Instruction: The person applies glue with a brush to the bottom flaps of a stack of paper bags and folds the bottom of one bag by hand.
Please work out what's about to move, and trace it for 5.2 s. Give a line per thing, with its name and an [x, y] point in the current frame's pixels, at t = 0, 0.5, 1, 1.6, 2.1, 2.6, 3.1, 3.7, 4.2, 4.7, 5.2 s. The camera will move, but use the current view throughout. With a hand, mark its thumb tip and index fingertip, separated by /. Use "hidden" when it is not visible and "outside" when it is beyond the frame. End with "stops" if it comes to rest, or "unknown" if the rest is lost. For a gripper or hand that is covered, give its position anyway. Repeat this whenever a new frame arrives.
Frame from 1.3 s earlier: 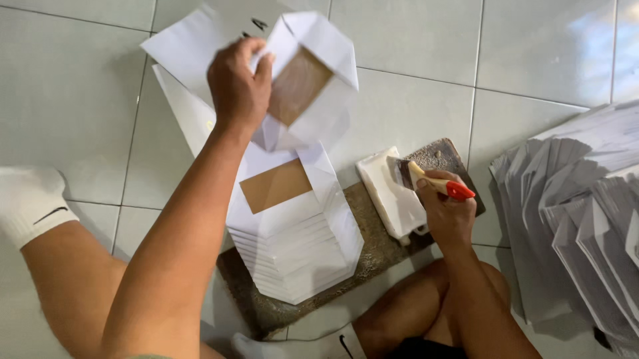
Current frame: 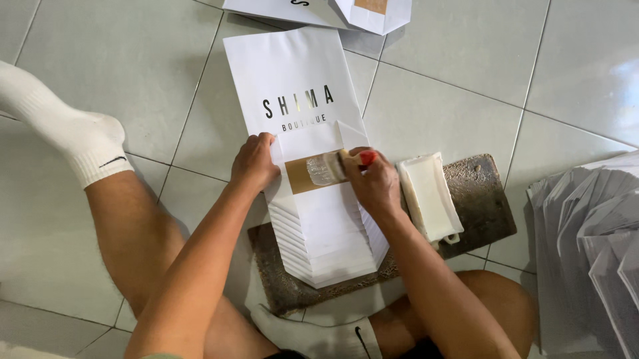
paintbrush with red-tipped handle: [347, 163] [362, 160] [350, 161] [377, 183] [370, 184] [372, 190] [373, 191] [374, 188] [285, 184] [277, 171] [393, 128]
left hand: [270, 166]/[268, 142] [274, 171]/[270, 147] [273, 172]/[272, 147] [272, 161]/[274, 149] [285, 123]/[293, 138] [275, 133]/[277, 143] [274, 133]/[278, 144] [263, 126]/[280, 136] [228, 112]/[272, 136] [225, 113]/[275, 137] [323, 129]/[314, 121]
right hand: [339, 160]/[341, 156] [351, 163]/[355, 157] [340, 166]/[343, 159] [371, 182]/[374, 174] [370, 182]/[379, 170] [369, 194]/[370, 185] [369, 194]/[370, 186] [370, 194]/[370, 185] [285, 189]/[278, 179] [276, 173]/[270, 163] [387, 130]/[394, 117]

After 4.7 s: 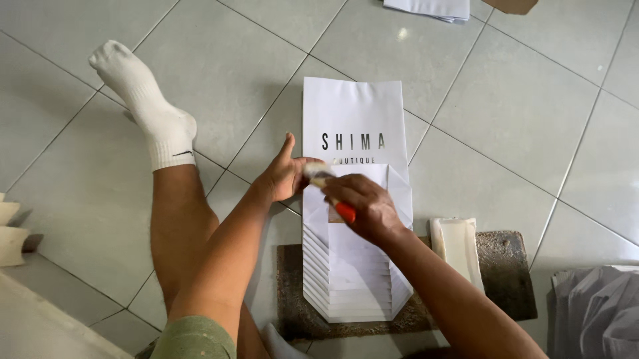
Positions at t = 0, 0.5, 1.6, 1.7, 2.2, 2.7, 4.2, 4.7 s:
paintbrush with red-tipped handle: [330, 193] [438, 181] [450, 201] [448, 202] [447, 213] [458, 170] [491, 256] [486, 253]
white Shima Boutique paper bag: [355, 162] [355, 162] [352, 165] [352, 163] [353, 157] [364, 134] [385, 78] hidden
left hand: [288, 134]/[324, 165] [367, 168]/[359, 159] [368, 171]/[364, 170] [367, 170]/[363, 169] [368, 167]/[364, 164] [387, 139]/[384, 138] [320, 195]/[317, 179] [309, 198]/[311, 176]
right hand: [329, 195]/[327, 185] [432, 182]/[440, 172] [444, 201]/[452, 193] [443, 205]/[451, 197] [442, 212]/[447, 205] [455, 167]/[458, 163] [485, 257]/[492, 250] [483, 253]/[486, 247]

